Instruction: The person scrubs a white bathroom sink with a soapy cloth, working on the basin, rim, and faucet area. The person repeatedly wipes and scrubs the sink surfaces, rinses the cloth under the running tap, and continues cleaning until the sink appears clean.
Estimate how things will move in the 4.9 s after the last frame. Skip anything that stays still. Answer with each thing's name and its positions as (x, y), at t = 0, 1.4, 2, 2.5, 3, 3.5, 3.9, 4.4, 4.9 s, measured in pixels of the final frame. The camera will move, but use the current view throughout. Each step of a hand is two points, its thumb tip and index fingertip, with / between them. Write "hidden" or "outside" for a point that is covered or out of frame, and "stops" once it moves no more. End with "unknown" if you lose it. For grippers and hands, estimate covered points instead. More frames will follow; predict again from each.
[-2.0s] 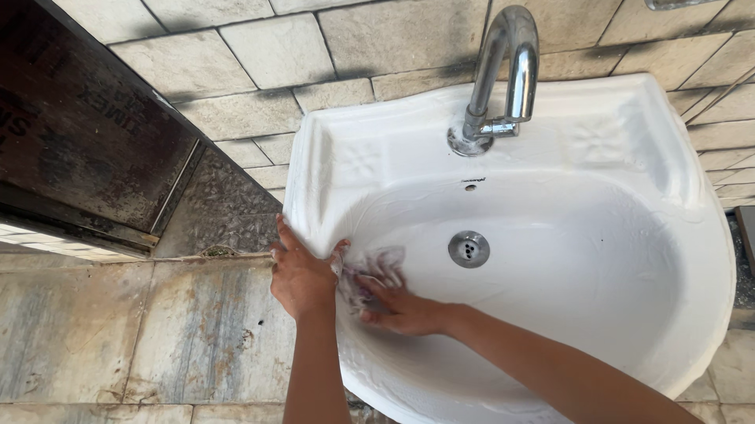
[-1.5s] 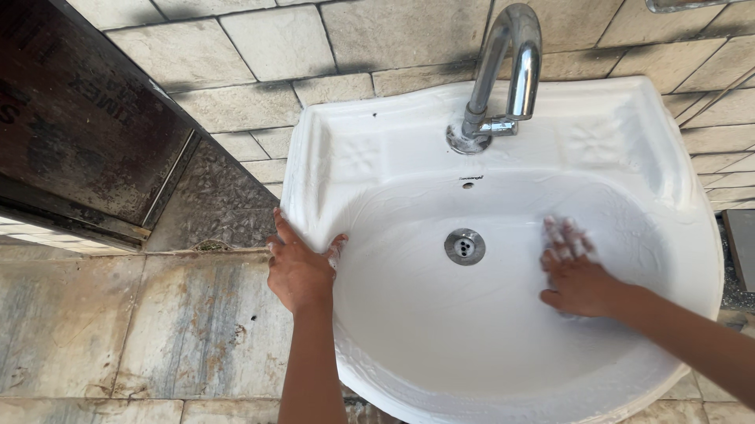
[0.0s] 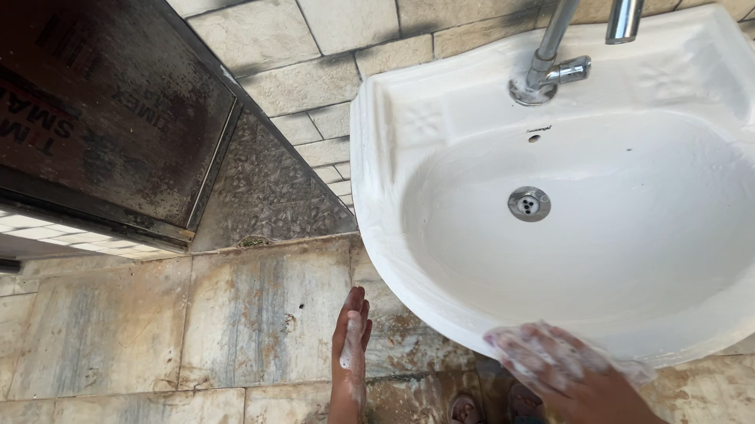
soapy purple-white cloth: (560, 355) (492, 322) (494, 324) (496, 324) (477, 318) (635, 335) (496, 321) (744, 184) (545, 284)
left hand: (348, 306)/(353, 288) (383, 236)/(337, 223) (371, 222)/(340, 212) (372, 222)/(340, 213) (369, 221)/(339, 211) (385, 221)/(347, 203) (406, 252)/(368, 218) (450, 287)/(396, 259) (432, 269)/(368, 248)
right hand: (527, 376)/(499, 348) (469, 347)/(440, 320) (471, 354)/(439, 322) (478, 349)/(446, 320) (458, 340)/(426, 314) (589, 392)/(555, 316) (450, 360)/(449, 296) (719, 211)/(690, 206) (528, 304)/(501, 276)

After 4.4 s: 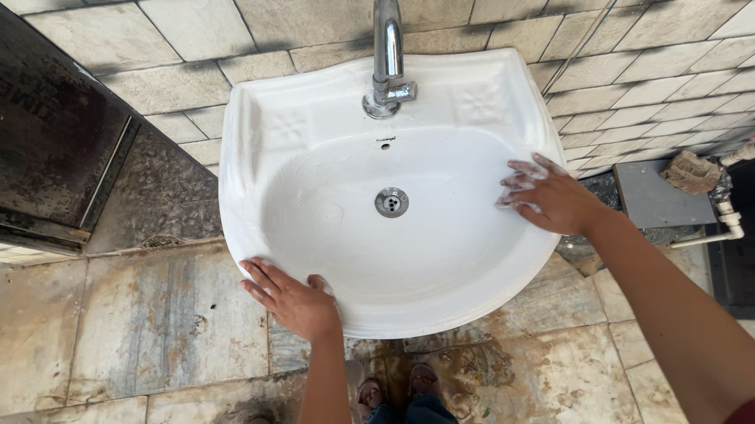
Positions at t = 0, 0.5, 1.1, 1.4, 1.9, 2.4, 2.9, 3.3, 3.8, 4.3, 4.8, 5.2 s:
soapy purple-white cloth: (530, 186) (397, 275) (333, 239) (461, 219) (311, 244) (480, 209) (523, 151) (485, 118) (427, 130) (358, 126) (366, 139) (369, 143)
left hand: (311, 283)/(254, 259) (296, 267)/(226, 251) (285, 236)/(213, 214) (284, 233)/(211, 209) (280, 223)/(207, 202) (284, 226)/(209, 206) (283, 223)/(206, 206) (289, 219)/(209, 202) (288, 209)/(208, 193) (286, 207)/(204, 188) stops
right hand: (513, 208)/(501, 205) (378, 292)/(365, 271) (296, 253)/(306, 215) (433, 257)/(421, 224) (283, 261)/(286, 236) (449, 241)/(443, 208) (502, 184)/(481, 165) (449, 116)/(453, 92) (408, 130)/(413, 112) (331, 154)/(327, 132) (351, 157)/(342, 129) (360, 165)/(348, 135)

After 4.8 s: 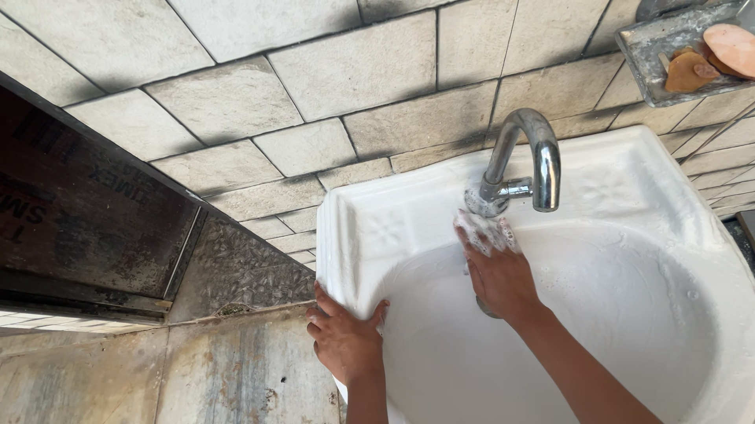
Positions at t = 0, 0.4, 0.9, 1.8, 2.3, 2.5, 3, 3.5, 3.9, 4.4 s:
soapy purple-white cloth: (484, 234) (485, 237) (465, 228) (396, 238) (391, 237) (435, 223) (424, 228) (460, 215) (394, 241) (396, 242)
right hand: (467, 254)/(456, 223) (476, 260)/(461, 229) (450, 248)/(442, 222) (387, 260)/(376, 242) (372, 262)/(364, 242) (418, 244)/(405, 221) (413, 248)/(398, 231) (436, 234)/(430, 214) (385, 265)/(374, 244) (383, 266)/(372, 245)

